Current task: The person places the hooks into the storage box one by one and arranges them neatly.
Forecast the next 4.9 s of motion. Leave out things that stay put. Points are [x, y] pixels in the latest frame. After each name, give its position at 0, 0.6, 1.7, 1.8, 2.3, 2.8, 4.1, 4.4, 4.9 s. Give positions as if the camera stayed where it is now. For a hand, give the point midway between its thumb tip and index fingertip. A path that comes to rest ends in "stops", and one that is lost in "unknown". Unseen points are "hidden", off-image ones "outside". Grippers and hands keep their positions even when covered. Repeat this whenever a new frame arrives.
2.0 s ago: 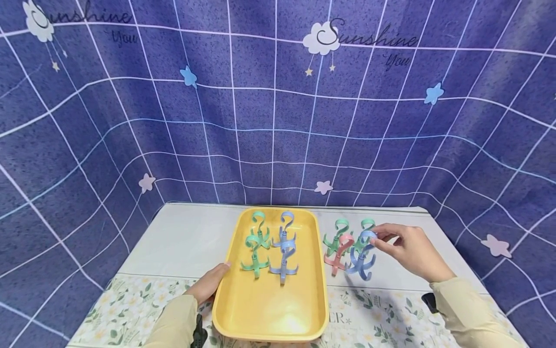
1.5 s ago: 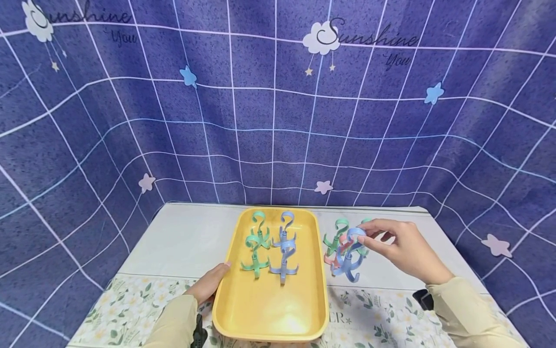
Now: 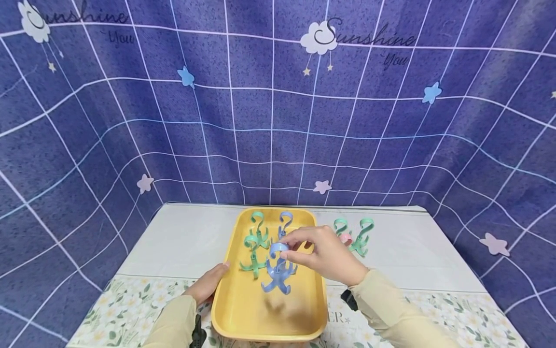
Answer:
blue plastic four-claw hook: [279, 272] [260, 274] [251, 282] stops
right hand: [274, 251] [255, 255] [245, 267] [245, 268] [244, 267] [244, 268] [261, 259] [268, 254] [288, 241]

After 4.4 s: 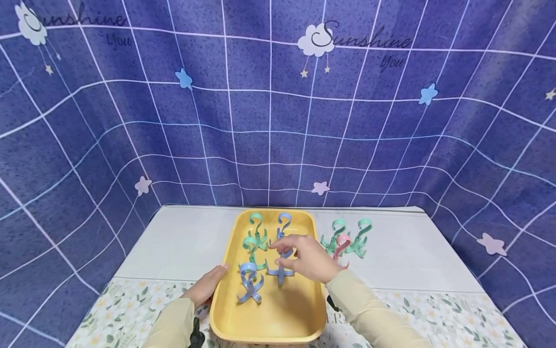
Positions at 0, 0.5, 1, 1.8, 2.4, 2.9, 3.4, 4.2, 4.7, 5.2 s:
pink plastic four-claw hook: [338, 253] [338, 253] [338, 253] [338, 253] [338, 253] [332, 259] [329, 260] [328, 255] [312, 258] [298, 269]
right hand: [267, 255] [287, 243] [303, 243] [331, 236] [342, 235] [337, 239] [336, 242] [329, 234] [317, 237] [301, 248]

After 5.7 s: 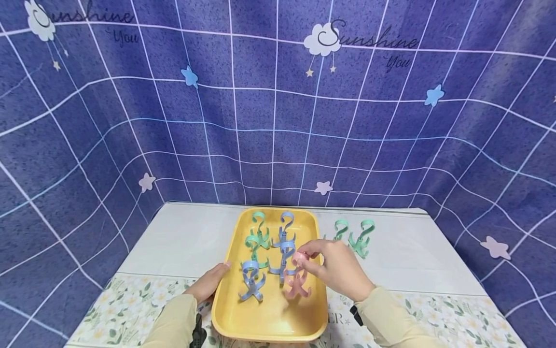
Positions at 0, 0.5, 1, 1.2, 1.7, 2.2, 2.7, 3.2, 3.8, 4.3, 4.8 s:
pink plastic four-claw hook: [296, 279] [287, 285] stops
right hand: [291, 258] [279, 266] [275, 270] [275, 269] [277, 269] [277, 269] [278, 270] [280, 270] [288, 265] [303, 255] [322, 246]

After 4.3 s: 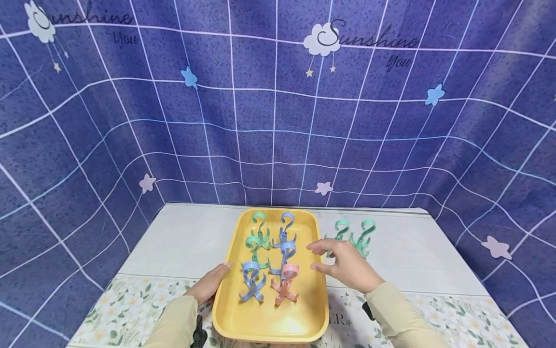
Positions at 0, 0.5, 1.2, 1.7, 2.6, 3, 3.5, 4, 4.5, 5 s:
green plastic four-claw hook: [361, 240] [361, 240] [361, 240] [361, 240] [361, 240] [357, 240] [356, 244] [359, 243] [355, 245] [342, 257]
right hand: [303, 257] [322, 247] [351, 239] [364, 231] [365, 222] [365, 225] [365, 227] [368, 226] [364, 228] [353, 237]

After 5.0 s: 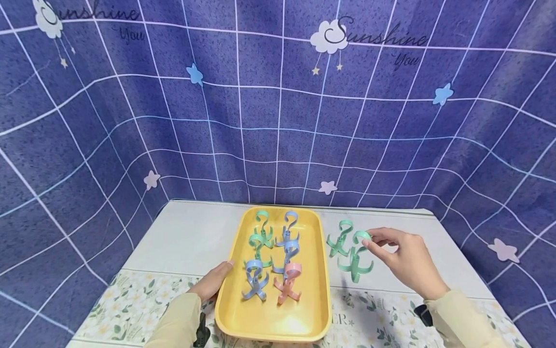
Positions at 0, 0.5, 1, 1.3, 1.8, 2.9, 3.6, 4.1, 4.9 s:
green plastic four-claw hook: [356, 258] [336, 273] [305, 292] [287, 292] [262, 303] [255, 309] stops
right hand: [358, 237] [339, 251] [308, 266] [289, 271] [258, 285] [249, 296] [249, 300] [256, 296] [284, 266]

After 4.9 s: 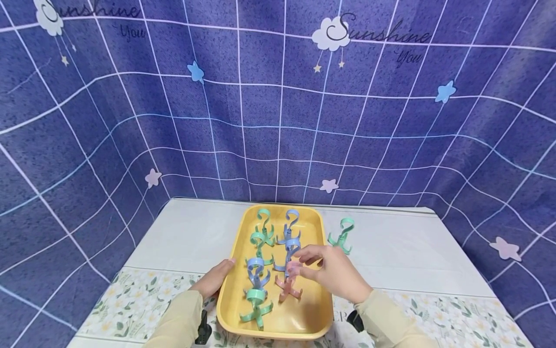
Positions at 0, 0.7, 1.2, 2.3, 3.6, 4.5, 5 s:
green plastic four-claw hook: [341, 238] [341, 238] [341, 238] [342, 238] [346, 244] [322, 286] [304, 308]
right hand: [286, 265] [320, 248] [337, 239] [345, 222] [348, 228] [321, 269] [299, 287]

